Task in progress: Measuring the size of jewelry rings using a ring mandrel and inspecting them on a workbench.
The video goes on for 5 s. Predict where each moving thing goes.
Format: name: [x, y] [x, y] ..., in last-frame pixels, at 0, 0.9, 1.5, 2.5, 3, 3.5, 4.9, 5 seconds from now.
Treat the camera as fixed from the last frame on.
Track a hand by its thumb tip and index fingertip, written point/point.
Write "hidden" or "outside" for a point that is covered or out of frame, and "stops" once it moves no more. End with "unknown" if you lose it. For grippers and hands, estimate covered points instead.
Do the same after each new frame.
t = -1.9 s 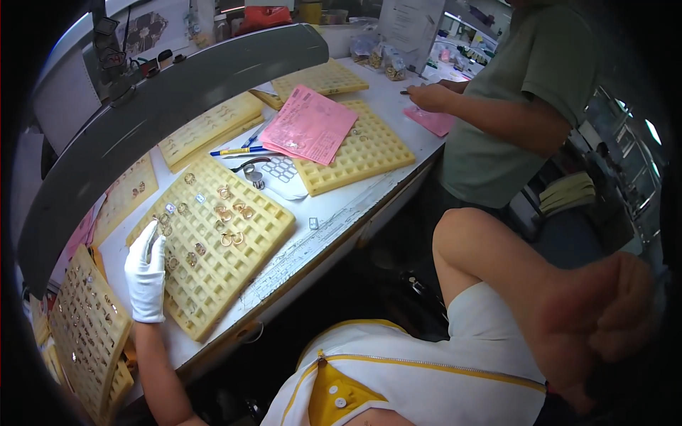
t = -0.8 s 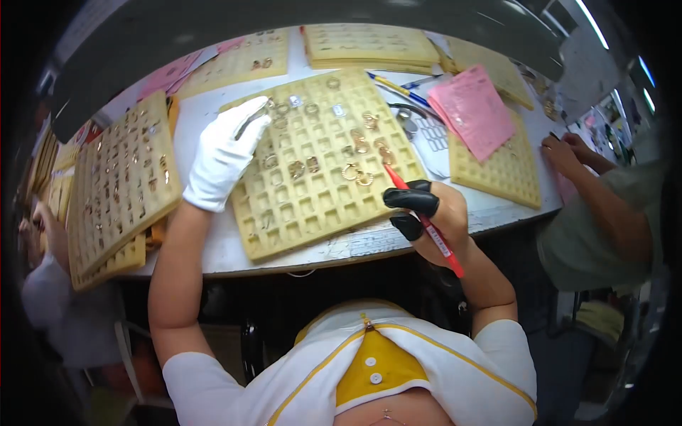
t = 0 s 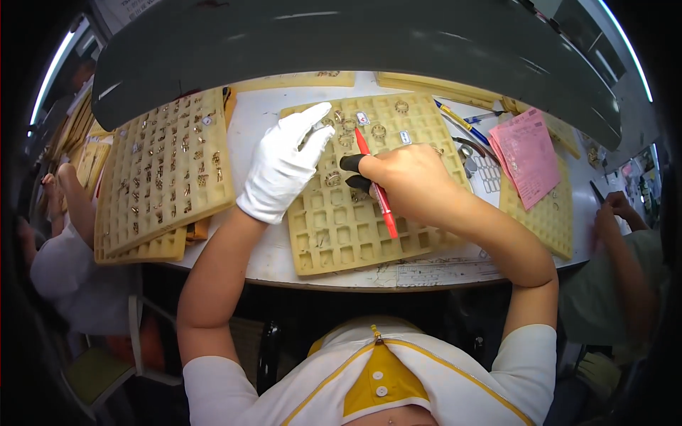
red marker pen: [377, 183] [436, 195] [447, 198] [438, 202] stops
left hand: [326, 136]/[326, 108] [389, 164]/[395, 160] [396, 191]/[395, 163] [402, 189]/[408, 174] [401, 184]/[406, 173] [402, 191]/[403, 179] [393, 187]/[399, 182] [392, 187]/[397, 182]
right hand: [383, 184]/[378, 177] [419, 205]/[410, 170] [417, 196]/[402, 159] [418, 203]/[403, 157] [417, 200]/[404, 161] [407, 203]/[408, 171] [412, 205]/[402, 170] [412, 207]/[401, 171]

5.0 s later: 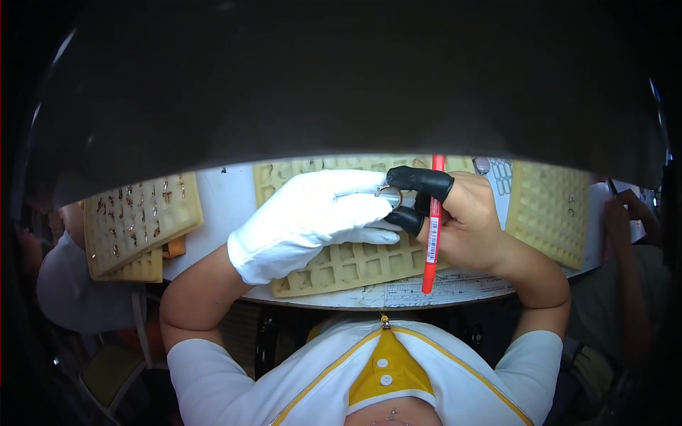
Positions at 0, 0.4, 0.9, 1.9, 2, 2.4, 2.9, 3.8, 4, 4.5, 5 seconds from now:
red marker pen: [435, 222] [432, 218] [439, 214] [436, 208] [436, 208] [494, 173] [495, 174] [500, 225] [466, 251] stops
ring with dark red stones: [389, 197] [387, 201] [390, 192] [390, 192] [390, 189] [391, 199] [389, 205] [391, 214] stops
metal jeweler's loupe: [482, 165] [482, 165] [482, 165] [482, 165] [482, 165] [482, 165] [480, 152] [452, 215] [400, 256] stops
left hand: [380, 204]/[390, 189] [378, 194]/[397, 191] [388, 212]/[397, 183] [388, 221]/[396, 172] [387, 221]/[395, 173] [386, 224]/[397, 175] [386, 227]/[399, 182] [402, 239]/[399, 200] [392, 239]/[399, 202] [391, 251]/[398, 205] [391, 252]/[400, 207]
right hand: [407, 219]/[393, 180] [409, 218]/[398, 190] [407, 206]/[394, 173] [408, 209]/[400, 171] [420, 209]/[405, 172] [496, 174]/[503, 172] [498, 173]/[502, 170] [459, 224]/[463, 197] [425, 257]/[423, 242] [426, 264]/[427, 251] [430, 267]/[421, 249]

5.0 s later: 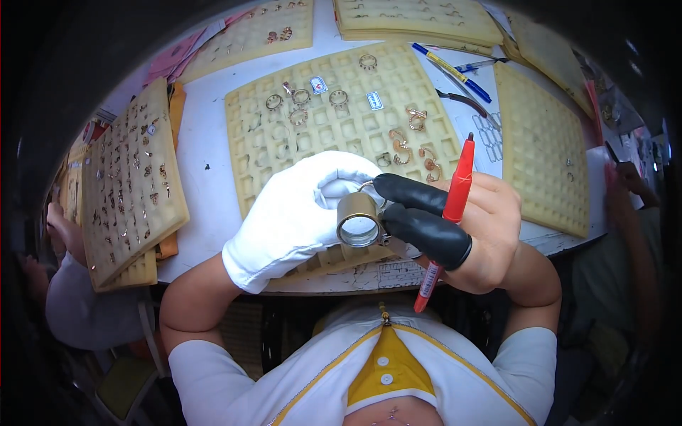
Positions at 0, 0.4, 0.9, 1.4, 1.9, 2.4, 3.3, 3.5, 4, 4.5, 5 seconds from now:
red marker pen: [449, 220] [494, 130] [505, 125] [457, 207] [458, 227] [456, 229] [457, 229] [462, 226] [453, 192] [449, 190] [432, 196]
ring with dark red stones: [370, 191] [371, 187] [370, 183] [373, 187] [373, 190] [373, 190] [373, 190] [373, 189] [369, 187] [367, 176] [376, 182]
metal jeweler's loupe: [361, 220] [466, 100] [471, 128] stops
left hand: [372, 228]/[377, 180] [375, 214]/[374, 174] [379, 212]/[373, 171] [381, 211]/[378, 169] [382, 213]/[378, 172] [379, 213]/[376, 174] [379, 212]/[379, 176] [381, 210]/[378, 173] [383, 209]/[376, 173] [369, 197]/[371, 157] [374, 199]/[379, 157]
right hand: [417, 240]/[399, 219] [483, 132]/[495, 117] [493, 126]/[504, 128] [403, 193]/[405, 150] [393, 210]/[391, 179] [392, 214]/[390, 180] [391, 217]/[387, 187] [394, 216]/[390, 186] [418, 173]/[400, 147] [412, 179]/[397, 146] [397, 203]/[384, 149]

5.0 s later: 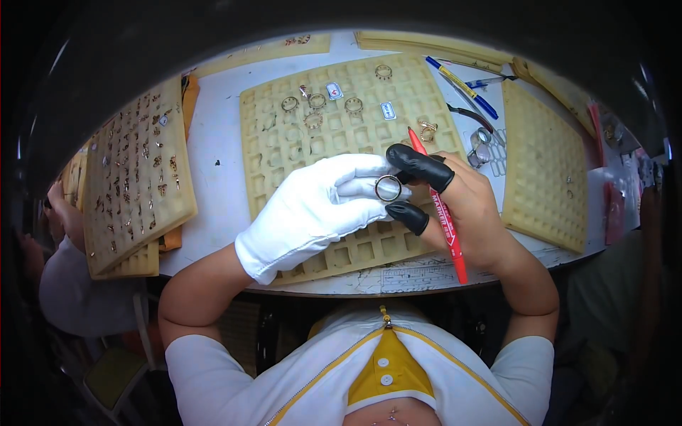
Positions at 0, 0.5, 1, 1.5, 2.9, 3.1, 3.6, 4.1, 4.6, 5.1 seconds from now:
left hand: [386, 205]/[391, 165] [387, 218]/[397, 179] [387, 205]/[398, 171] [388, 207]/[400, 178] [389, 211]/[401, 180] [389, 212]/[400, 181] [385, 182]/[401, 185] [389, 208]/[404, 179] [388, 210]/[400, 181] [382, 204]/[391, 187]
right hand: [405, 211]/[398, 158] [406, 207]/[414, 170] [410, 204]/[404, 162] [410, 203]/[410, 168] [405, 204]/[409, 173] [402, 206]/[409, 170] [405, 209]/[409, 179] [398, 205]/[415, 174] stops

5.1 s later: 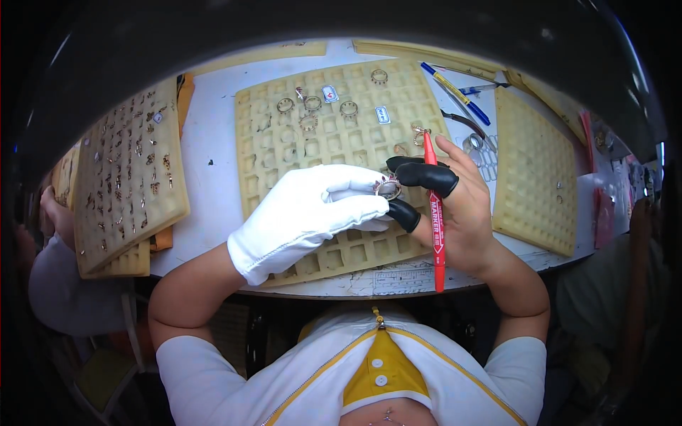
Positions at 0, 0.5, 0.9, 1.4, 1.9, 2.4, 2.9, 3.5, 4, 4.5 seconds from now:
red marker pen: [436, 210] [439, 212] [448, 213] stops
left hand: [376, 207]/[384, 190] [374, 204]/[379, 178] [372, 200]/[378, 163] [370, 199]/[373, 163] [362, 203]/[371, 177] [374, 201]/[384, 175] [365, 201]/[374, 173] [377, 213]/[378, 173] [368, 207]/[376, 184] [369, 205]/[375, 180]

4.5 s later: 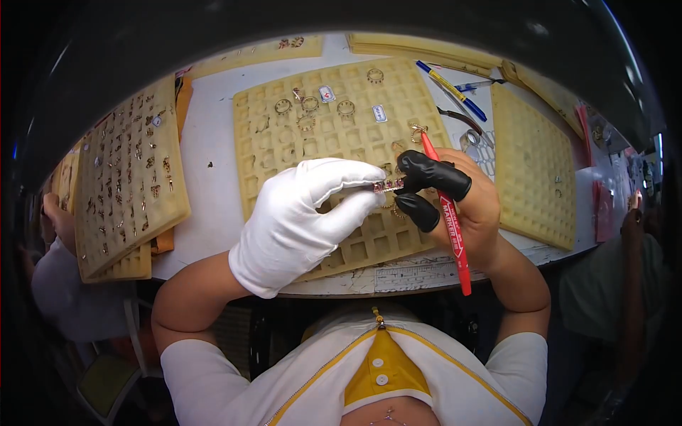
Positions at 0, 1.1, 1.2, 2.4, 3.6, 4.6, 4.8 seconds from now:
red marker pen: [449, 211] [452, 214] [452, 214] [455, 214] [443, 191] [554, 217] [566, 226]
ring with dark red stones: [388, 185] [392, 185] [392, 185] [392, 190] [388, 148] [549, 198] [558, 206]
left hand: [368, 202]/[374, 177] [367, 202]/[376, 175] [368, 201]/[376, 174] [372, 206]/[378, 179] [342, 182]/[343, 137] [310, 163]/[309, 131] [324, 136]/[323, 102]
right hand: [403, 206]/[405, 169] [403, 202]/[402, 170] [403, 202]/[403, 170] [402, 206]/[403, 176] [426, 175]/[444, 170] [559, 209]/[558, 209] [571, 213]/[569, 212]

